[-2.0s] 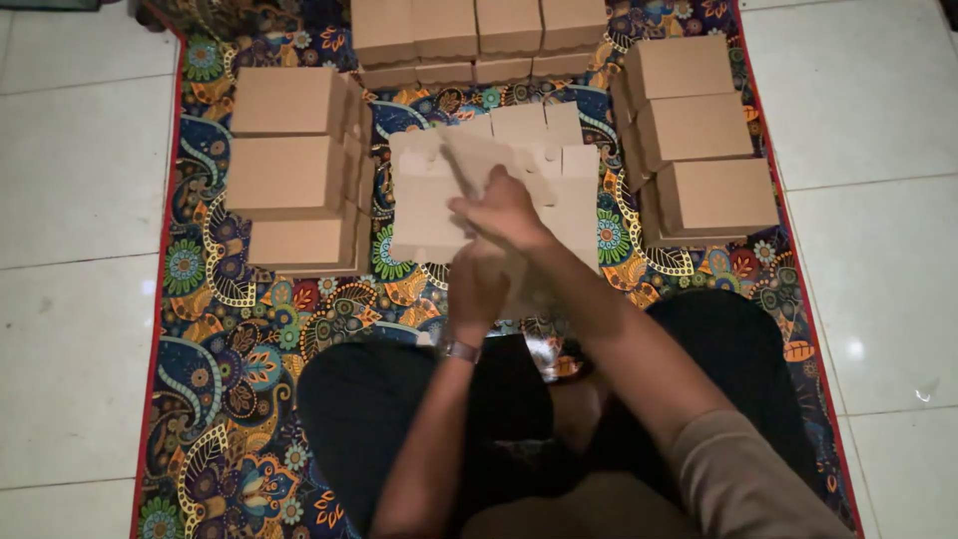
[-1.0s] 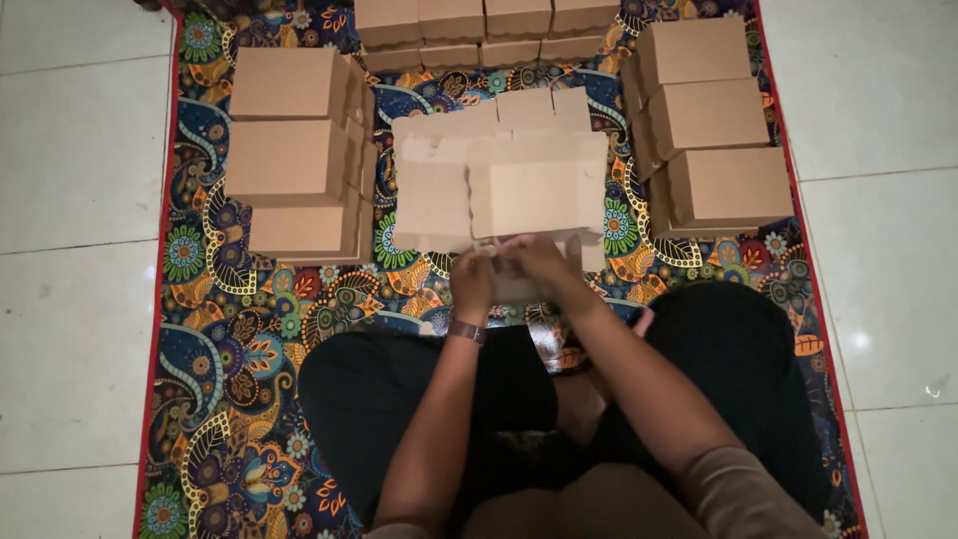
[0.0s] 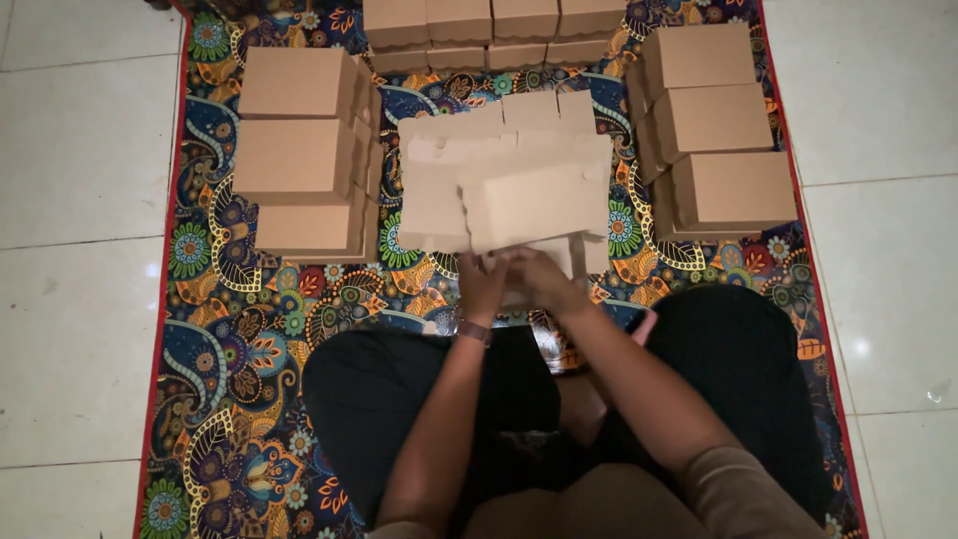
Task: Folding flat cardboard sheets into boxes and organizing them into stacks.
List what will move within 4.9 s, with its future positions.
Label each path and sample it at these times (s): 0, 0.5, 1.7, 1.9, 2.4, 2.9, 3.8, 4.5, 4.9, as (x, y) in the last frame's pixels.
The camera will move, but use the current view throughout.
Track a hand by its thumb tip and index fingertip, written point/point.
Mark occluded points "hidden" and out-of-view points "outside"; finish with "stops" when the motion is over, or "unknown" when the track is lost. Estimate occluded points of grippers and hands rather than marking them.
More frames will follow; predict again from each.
brown cardboard box with scalloped lid: (521, 235) (521, 241) (477, 221) (477, 245) (488, 225) (487, 245) (489, 247) (513, 250) (511, 259)
left hand: (509, 255)/(486, 246) (495, 265)/(498, 268) (516, 220)/(506, 220) (509, 226)/(505, 224) (534, 243)/(540, 231) (526, 262)/(528, 255) (546, 267)/(546, 255) (459, 238)/(433, 232) (463, 249)/(461, 233)
right hand: (501, 261)/(501, 254) (491, 263)/(491, 268) (529, 254)/(535, 256) (535, 255)/(537, 258) (541, 260)/(544, 257) (537, 257)/(540, 260) (529, 265)/(537, 267) (557, 252)/(567, 258) (456, 228)/(496, 242)

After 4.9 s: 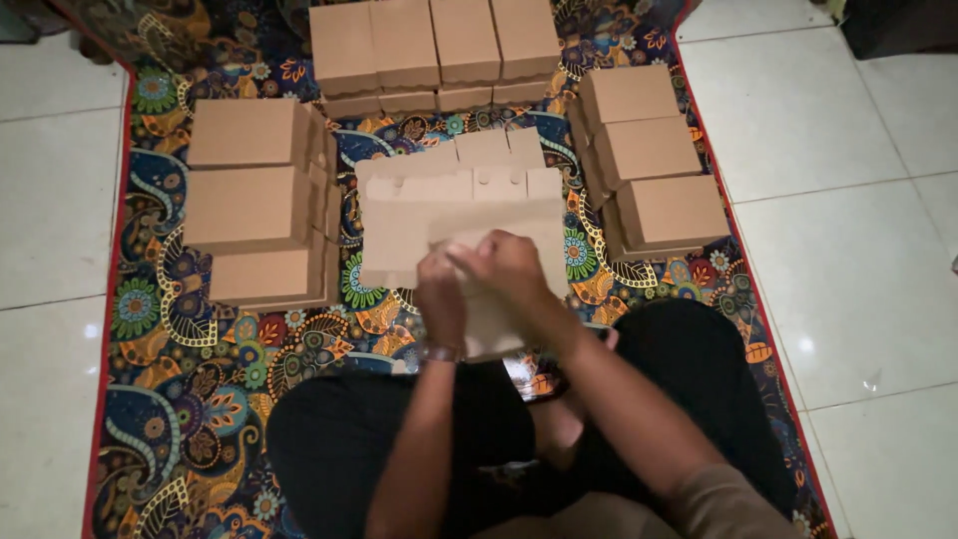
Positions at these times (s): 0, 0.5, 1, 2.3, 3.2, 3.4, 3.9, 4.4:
brown cardboard box with scalloped lid: (491, 284) (521, 285) (533, 296) (521, 293) (521, 291) (484, 291) (474, 284) (463, 269)
left hand: (443, 278)/(440, 262) (469, 262)/(469, 257) (489, 265)/(491, 263) (488, 260)/(490, 259) (480, 259)/(474, 244) (418, 252)/(420, 235) (522, 266)/(507, 277) (495, 282)/(486, 291)
right hand: (437, 258)/(477, 269) (507, 239)/(523, 241) (507, 255)/(503, 262) (496, 265)/(495, 269) (484, 271)/(495, 276) (518, 258)/(529, 254) (521, 258)/(527, 257) (515, 260)/(516, 259)

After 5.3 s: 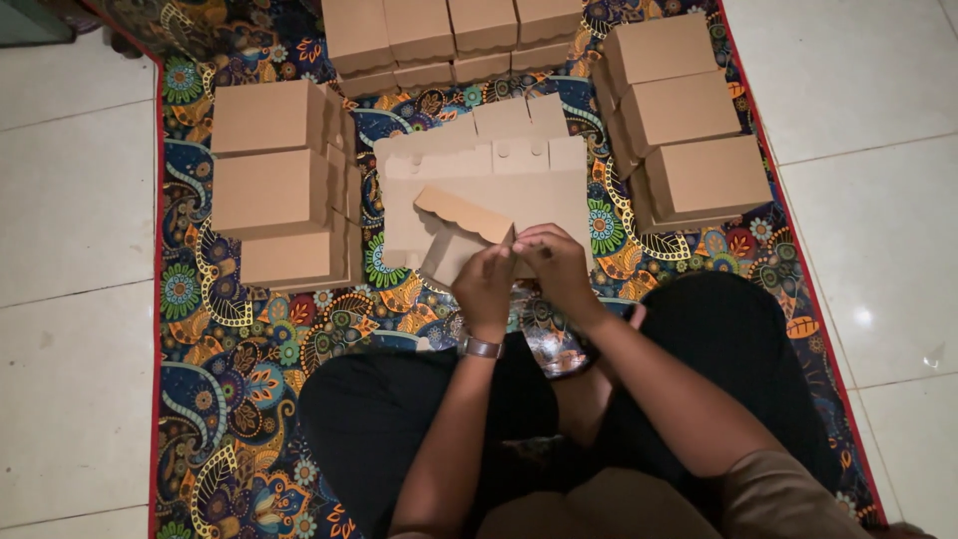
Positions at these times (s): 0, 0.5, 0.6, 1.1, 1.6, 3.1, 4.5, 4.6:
brown cardboard box with scalloped lid: (467, 244) (462, 253) (464, 252) (467, 255) (498, 252) (507, 281) (511, 282) (510, 274)
left hand: (508, 252)/(503, 247) (511, 253)/(507, 249) (509, 253)/(507, 249) (520, 257)/(515, 244) (459, 248)/(412, 219) (475, 311)/(485, 273) (488, 285)/(473, 287) (473, 275)/(472, 285)
right hand: (511, 246)/(515, 246) (512, 250)/(509, 246) (510, 252)/(510, 247) (511, 261)/(510, 249) (545, 219)/(552, 197) (547, 298)/(527, 293) (524, 324)/(502, 290) (521, 310)/(505, 283)

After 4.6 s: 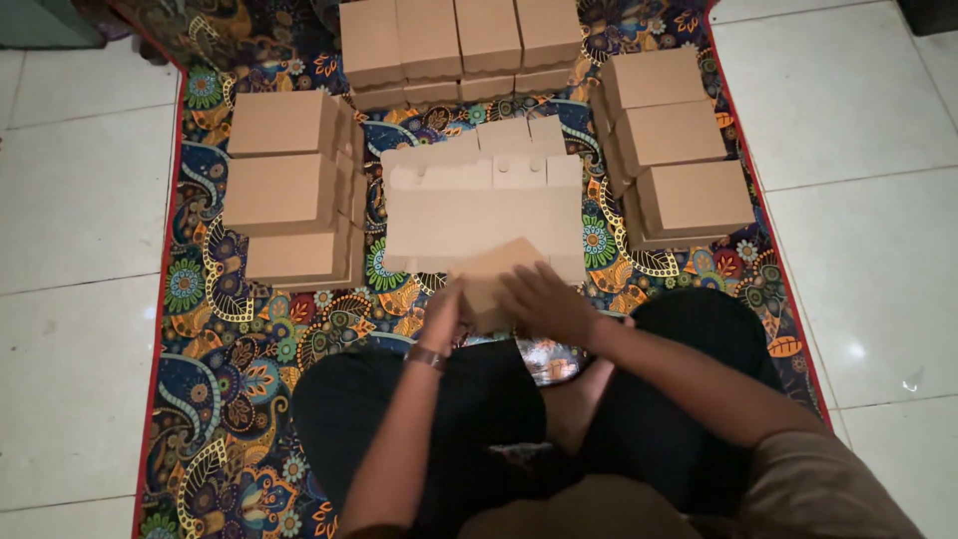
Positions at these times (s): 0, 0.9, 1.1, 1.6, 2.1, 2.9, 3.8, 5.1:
brown cardboard box with scalloped lid: (501, 280) (668, 69) (671, 72) (660, 74) stops
die-cut cardboard sheet: (484, 216) (484, 216) (484, 216) (484, 216) (484, 216) (487, 214) (489, 212) (482, 241)
left hand: (466, 280)/(464, 291) (472, 273)/(462, 261) (473, 272)/(463, 259) (474, 272)/(463, 260) (469, 275)/(463, 264) (511, 301)/(501, 272) (512, 309)/(521, 281) (482, 286)/(452, 271)
right hand: (510, 316)/(495, 288) (677, 94)/(676, 75) (683, 103)/(683, 82) (569, 196)/(576, 191) (525, 294)/(524, 275) (537, 269)/(532, 263) (534, 232)/(533, 232) (548, 255)/(557, 239)

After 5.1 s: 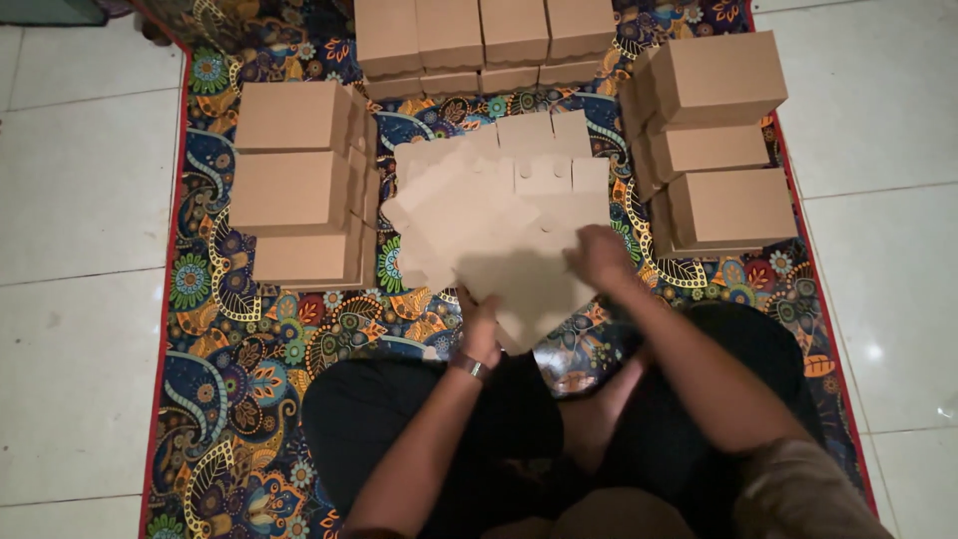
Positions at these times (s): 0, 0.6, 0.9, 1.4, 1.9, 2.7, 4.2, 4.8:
die-cut cardboard sheet: (501, 244) (509, 164) (515, 214) (513, 210) (505, 216) (500, 246) (520, 274) (527, 278)
left hand: (499, 290)/(469, 272) (453, 257)/(432, 242) (485, 257)/(467, 229) (526, 280)/(508, 249) (462, 251)/(459, 238) (488, 275)/(486, 245) (495, 268)/(496, 254) (492, 240)/(495, 226)
right hand: (569, 259)/(579, 242) (567, 245)/(581, 230) (543, 269)/(563, 224) (521, 287)/(531, 247) (552, 244)/(553, 233) (532, 278)/(525, 248) (543, 258)/(541, 231) (556, 226)/(551, 224)

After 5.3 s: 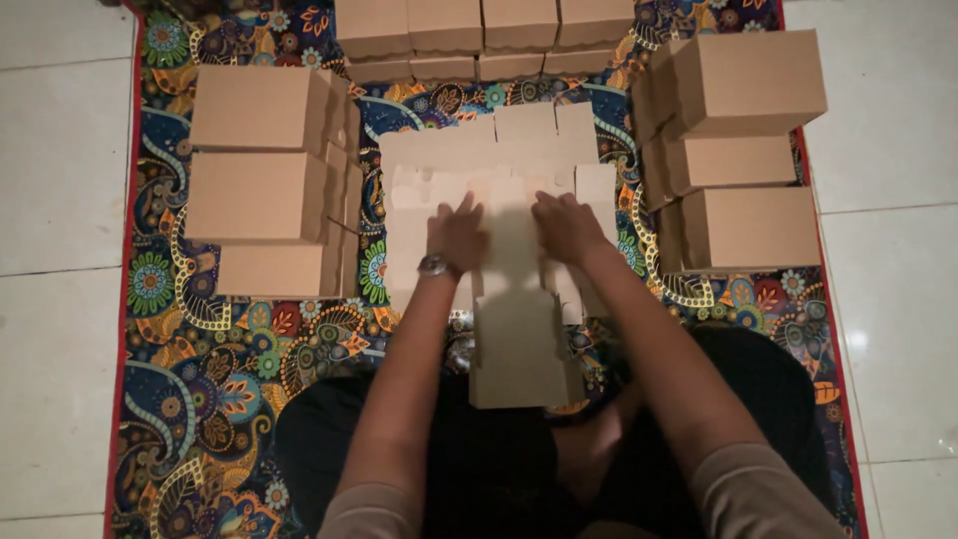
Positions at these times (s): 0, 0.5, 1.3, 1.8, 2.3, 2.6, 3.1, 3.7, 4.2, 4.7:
die-cut cardboard sheet: (516, 287) (520, 267) (513, 237) (518, 224) (518, 212) (519, 217) (520, 222) (503, 258) (495, 250) (504, 263)
left hand: (483, 237)/(480, 206) (470, 220)/(473, 195) (486, 347)/(483, 304) (478, 296)/(471, 290) (496, 296)/(499, 265) (497, 303)/(493, 271) (481, 313)/(477, 258) (425, 307)/(456, 278) (416, 303)/(444, 282) (437, 297)/(443, 272)
right hand: (548, 238)/(543, 218) (569, 227)/(575, 188) (571, 350)/(557, 318) (564, 288)/(562, 281) (553, 298)/(564, 286) (554, 313)/(551, 283) (554, 284)/(553, 270) (481, 369)/(473, 355) (523, 309)/(510, 295) (501, 353)/(505, 287)

